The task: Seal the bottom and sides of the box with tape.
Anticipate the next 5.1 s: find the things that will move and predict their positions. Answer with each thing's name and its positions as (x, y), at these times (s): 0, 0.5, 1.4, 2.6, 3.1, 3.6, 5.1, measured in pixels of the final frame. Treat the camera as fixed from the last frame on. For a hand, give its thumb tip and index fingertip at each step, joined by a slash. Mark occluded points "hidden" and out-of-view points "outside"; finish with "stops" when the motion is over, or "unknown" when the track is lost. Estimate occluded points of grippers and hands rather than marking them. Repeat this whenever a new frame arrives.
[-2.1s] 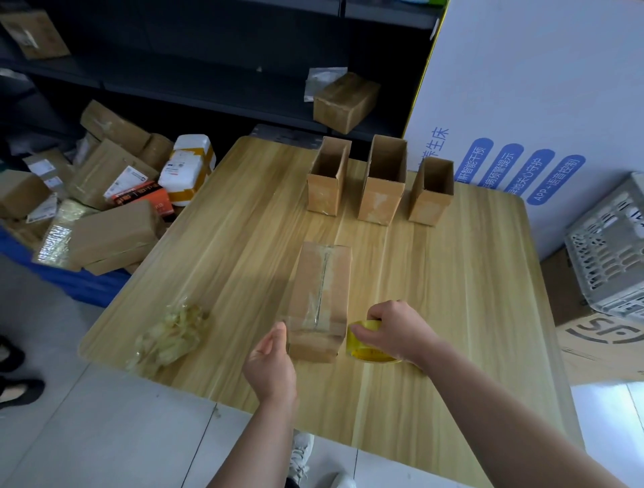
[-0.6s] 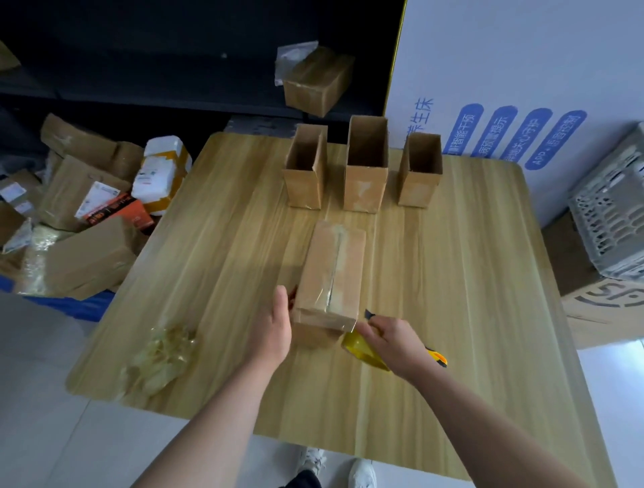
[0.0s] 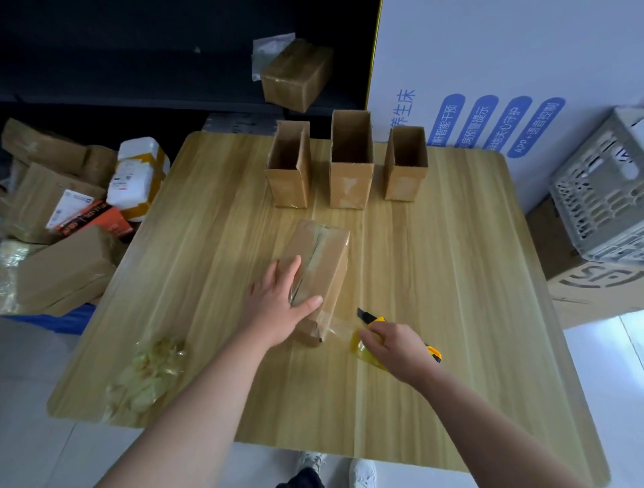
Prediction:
yellowish tape roll: (368, 347) (346, 344) (347, 357) (330, 368) (327, 385) (312, 372) (328, 364)
yellow and black utility knife: (404, 337) (404, 337) (390, 334) (390, 334) (381, 337) stops
left hand: (323, 296)/(299, 254) (302, 292)/(272, 265) (343, 332)/(335, 337) (332, 328)/(323, 335) (326, 349)/(321, 356) (307, 368)/(308, 361) (283, 286)/(275, 289)
right hand: (358, 330)/(380, 349) (347, 327)/(359, 346) (398, 340)/(390, 325) (391, 333)/(384, 323) (338, 303)/(322, 287) (343, 302)/(323, 288) (330, 283)/(336, 285)

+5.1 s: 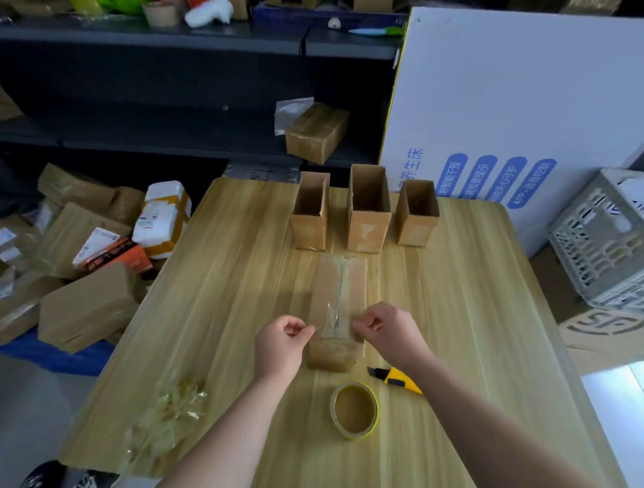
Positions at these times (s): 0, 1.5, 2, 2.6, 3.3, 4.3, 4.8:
taped brown cardboard box: (337, 310) (335, 310) (335, 305) (336, 305) (340, 296) (339, 294) (342, 299)
left hand: (312, 327)/(305, 329) (298, 337)/(312, 333) (303, 325)/(305, 317) (330, 320)/(303, 313) (313, 282)/(301, 288) (329, 279)/(319, 283) (331, 281)/(313, 286)
right hand: (357, 324)/(363, 326) (365, 339)/(359, 335) (366, 330)/(364, 334) (346, 330)/(367, 332) (361, 295)/(374, 313) (380, 330)/(378, 329) (377, 329)/(373, 324)

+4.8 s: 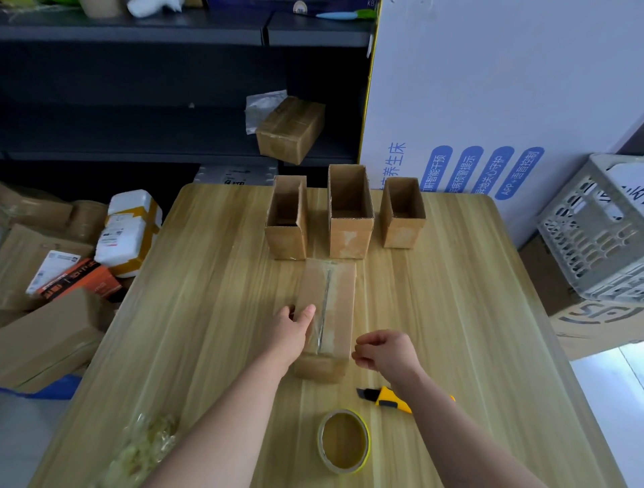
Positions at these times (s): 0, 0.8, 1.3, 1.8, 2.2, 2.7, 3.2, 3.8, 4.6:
taped brown cardboard box: (325, 318) (323, 318) (325, 319) (322, 321) (345, 304) (359, 312) (403, 293) (474, 233) (463, 209)
left hand: (310, 302)/(293, 305) (309, 304)/(298, 313) (312, 303)/(299, 309) (311, 305)/(296, 292) (324, 281)/(327, 276) (329, 307)/(327, 314) (380, 299)/(375, 299) (456, 234)/(446, 238) (447, 213)/(441, 217)
right hand: (363, 352)/(359, 347) (342, 364)/(353, 355) (347, 380)/(355, 355) (363, 357)/(361, 329) (389, 266)/(374, 286) (392, 338)/(379, 346) (427, 303)/(424, 304) (506, 229)/(490, 240) (492, 204)/(481, 215)

